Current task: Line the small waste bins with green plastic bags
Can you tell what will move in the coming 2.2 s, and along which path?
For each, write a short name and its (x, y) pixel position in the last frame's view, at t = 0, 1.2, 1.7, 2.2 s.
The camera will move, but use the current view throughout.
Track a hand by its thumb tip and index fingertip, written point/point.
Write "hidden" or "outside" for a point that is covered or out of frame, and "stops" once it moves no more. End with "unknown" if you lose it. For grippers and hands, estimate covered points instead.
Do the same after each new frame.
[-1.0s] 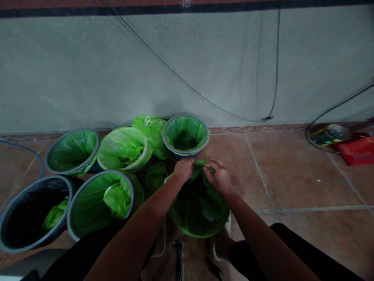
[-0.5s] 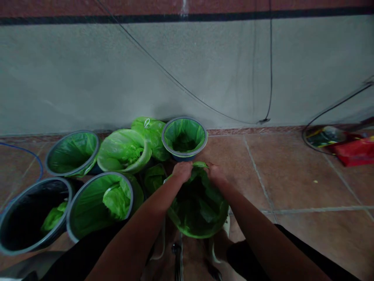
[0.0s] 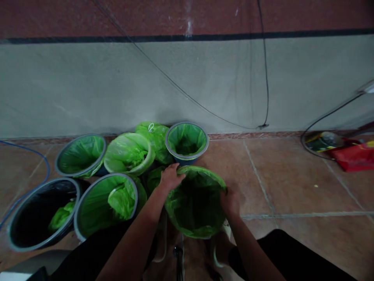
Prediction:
left hand: (184, 175)/(179, 164) (179, 186)/(173, 170) (186, 160)/(187, 161) (189, 169)/(188, 171)

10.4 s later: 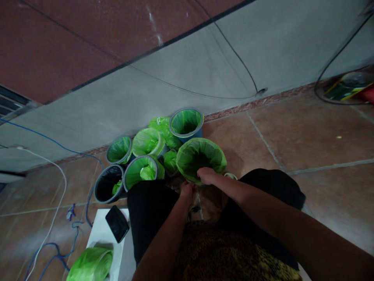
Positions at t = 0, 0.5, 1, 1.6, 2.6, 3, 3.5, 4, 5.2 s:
left hand: (196, 183)/(194, 182) (196, 183)/(198, 180) (195, 184)/(197, 184) (179, 180)/(183, 167) (195, 183)/(198, 181) (195, 183)/(198, 181) (193, 183)/(198, 182) (182, 178)/(188, 178) (198, 183)/(199, 182)
right hand: (193, 175)/(195, 170) (205, 176)/(202, 178) unknown

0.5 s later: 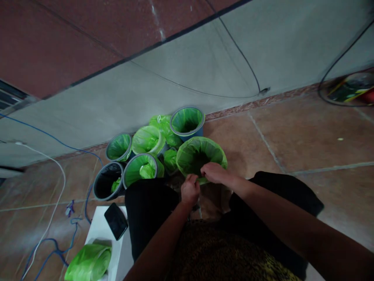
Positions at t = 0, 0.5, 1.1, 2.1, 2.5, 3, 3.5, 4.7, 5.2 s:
left hand: (195, 182)/(198, 179) (195, 184)/(196, 183) (179, 179)/(183, 166) (194, 182)/(198, 181) (195, 182)/(198, 180) (193, 183)/(198, 182) (182, 177)/(187, 177) (198, 183)/(198, 181) (198, 184)/(198, 180)

